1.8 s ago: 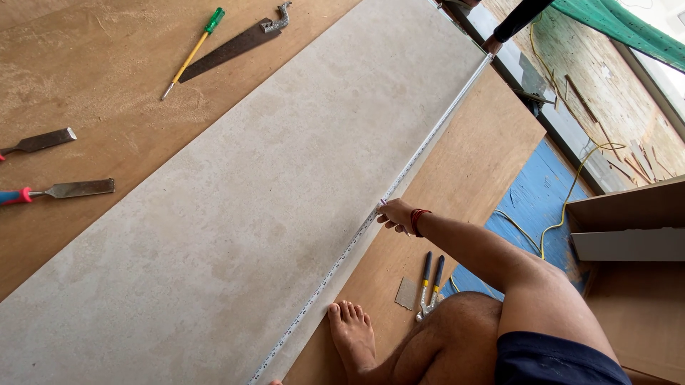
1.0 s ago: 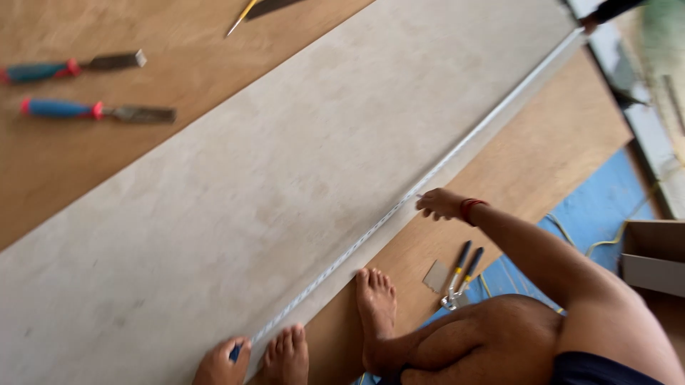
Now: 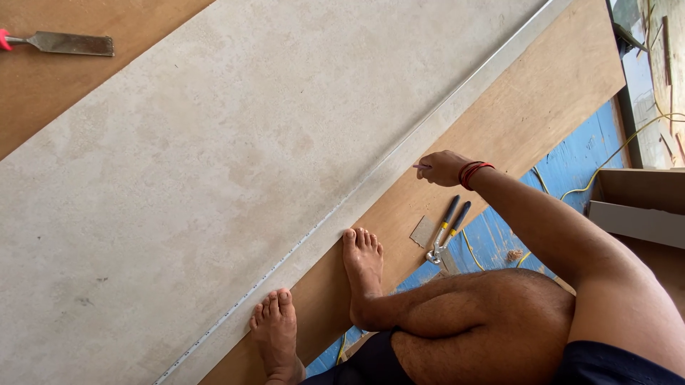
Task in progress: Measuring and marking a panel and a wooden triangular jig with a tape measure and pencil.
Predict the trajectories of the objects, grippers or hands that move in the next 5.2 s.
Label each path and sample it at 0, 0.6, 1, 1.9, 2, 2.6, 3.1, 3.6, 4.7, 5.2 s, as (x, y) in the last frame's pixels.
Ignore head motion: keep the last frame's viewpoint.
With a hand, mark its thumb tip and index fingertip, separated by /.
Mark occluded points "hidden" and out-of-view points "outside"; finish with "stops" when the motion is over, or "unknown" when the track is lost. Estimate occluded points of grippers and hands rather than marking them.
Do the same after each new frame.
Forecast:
blue tape measure: (257, 284) outside outside outside outside outside outside outside outside outside
purple pencil: (422, 167) (416, 145) (408, 135) (354, 219) (356, 218) (362, 221) (363, 222) (355, 226) (355, 220) (380, 213)
left hand: (283, 301)/(281, 295) outside outside outside outside (282, 299)/(282, 294) (281, 296)/(282, 294) (282, 298)/(281, 292) (283, 303)/(275, 294) (194, 353)/(188, 344)
right hand: (421, 170)/(423, 177) (412, 148)/(411, 160) (393, 130)/(397, 150) (340, 223)/(338, 219) (340, 223)/(339, 220) (345, 224)/(341, 218) (346, 225)/(345, 220) (341, 227)/(338, 222) (336, 224)/(337, 220) (358, 222)/(357, 220)

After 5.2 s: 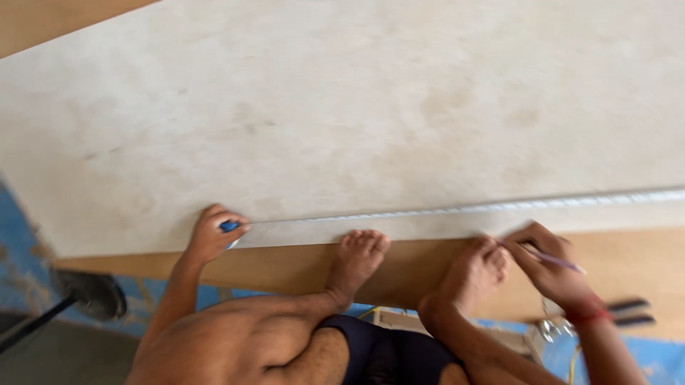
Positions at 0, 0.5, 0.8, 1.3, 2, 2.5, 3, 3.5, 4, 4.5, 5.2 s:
blue tape measure: (229, 228) (187, 241) (191, 244) (185, 239) (180, 235) (179, 237) (179, 237) (179, 236) (180, 236) (179, 236) (205, 251)
purple pencil: (546, 258) (535, 245) (364, 226) (295, 249) (245, 247) (227, 258) (222, 249) (225, 249) (227, 247) (260, 250) (442, 293)
left hand: (289, 229)/(290, 219) (209, 239)/(204, 234) (210, 242)/(206, 237) (205, 244)/(199, 240) (198, 242)/(195, 236) (197, 246)/(195, 239) (197, 245)/(194, 239) (197, 244)/(194, 239) (198, 244)/(194, 238) (195, 242)/(193, 235) (223, 240)/(225, 239)
right hand: (511, 246)/(509, 242) (538, 221)/(538, 213) (340, 235)/(341, 225) (276, 256)/(280, 250) (229, 252)/(236, 248) (217, 259)/(221, 255) (210, 250)/(213, 245) (213, 249)/(215, 246) (215, 247)/(218, 245) (248, 252)/(246, 247) (603, 269)/(605, 256)

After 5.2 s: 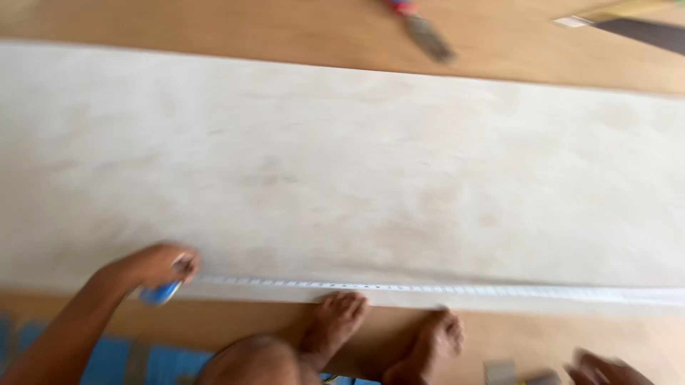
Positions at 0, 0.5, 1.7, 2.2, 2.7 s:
blue tape measure: (161, 289) (274, 311) (282, 143) (272, 74) hidden
purple pencil: (415, 347) (511, 380) hidden (498, 356) hidden
left hand: (186, 278)/(187, 278) (294, 310)/(294, 312) (273, 130)/(272, 129) (284, 104)/(253, 57) (406, 276)/(412, 270)
right hand: (525, 333)/(525, 323) (511, 384)/outside unknown

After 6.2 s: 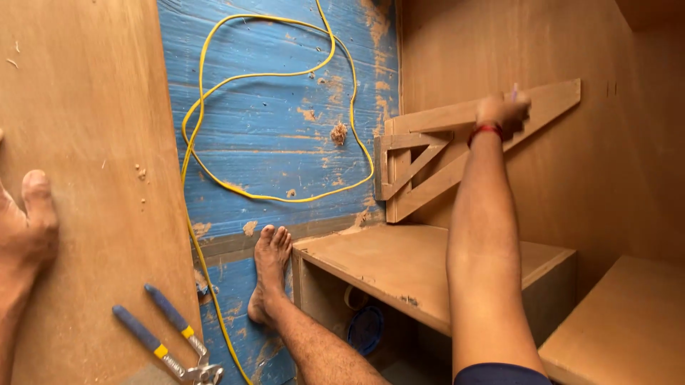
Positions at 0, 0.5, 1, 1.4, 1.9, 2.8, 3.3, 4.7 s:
purple pencil: (515, 94) (503, 151) (492, 138) (510, 98) (489, 84) hidden hidden hidden
large wooden triangular jig: (471, 139) (474, 142) (465, 129) (486, 86) (475, 76) outside outside hidden
right hand: (500, 101)/(516, 97) (481, 153)/(512, 162) (471, 136)/(487, 138) (490, 98)/(508, 92) (481, 88)/(494, 76) (254, 244)/(273, 230) outside unknown

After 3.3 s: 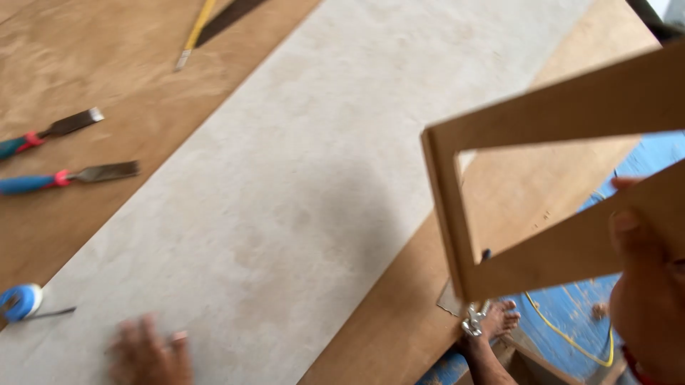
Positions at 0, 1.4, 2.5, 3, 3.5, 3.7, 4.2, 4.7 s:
purple pencil: hidden (230, 178) (203, 209) (318, 183) (336, 243) (339, 280) (363, 328) (367, 324)
large wooden triangular jig: (557, 182) (235, 221) (240, 228) (245, 232) (239, 267) (238, 280) (258, 305) (252, 293)
left hand: (185, 328)/(156, 316) (109, 362)/(82, 346) (105, 367)/(79, 352) (110, 370)/(79, 358) (225, 312)/(173, 298) (221, 328)/(169, 315) (252, 380)/(202, 364) (244, 356)/(200, 347)
right hand: (631, 220)/(628, 209) (171, 193)/(211, 148) (192, 213)/(197, 223) (317, 186)/(314, 181) (332, 264)/(336, 236) (340, 301)/(343, 279) (367, 344)/(366, 322) (368, 333)/(364, 310)

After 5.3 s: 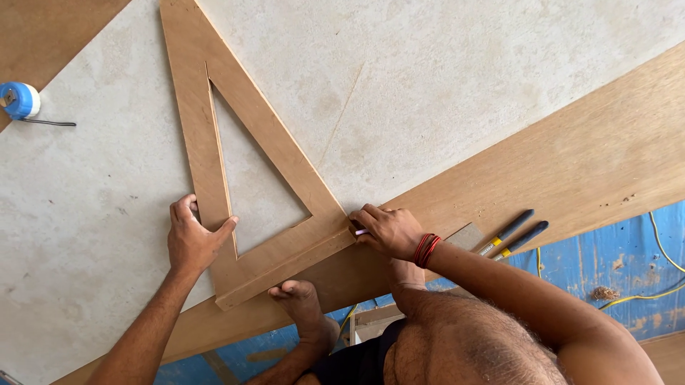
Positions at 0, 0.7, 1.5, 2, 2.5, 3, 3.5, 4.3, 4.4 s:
purple pencil: (361, 232) (361, 234) (365, 235) (365, 236) (365, 237) (365, 235) (361, 227) (380, 158) (372, 135)
left hand: (235, 221)/(194, 197) (233, 221)/(192, 195) (236, 223)/(197, 197) (237, 222)/(196, 194) (237, 222)/(197, 194) (237, 224)/(197, 194) (236, 221)/(192, 193) (229, 157)/(179, 130) (227, 151)/(176, 127)
right hand: (357, 239)/(355, 215) (357, 241)/(356, 218) (358, 240)/(358, 217) (359, 241)/(359, 217) (360, 241)/(358, 216) (360, 243)/(359, 216) (360, 239)/(358, 219) (368, 142)/(376, 154) (363, 115)/(366, 131)

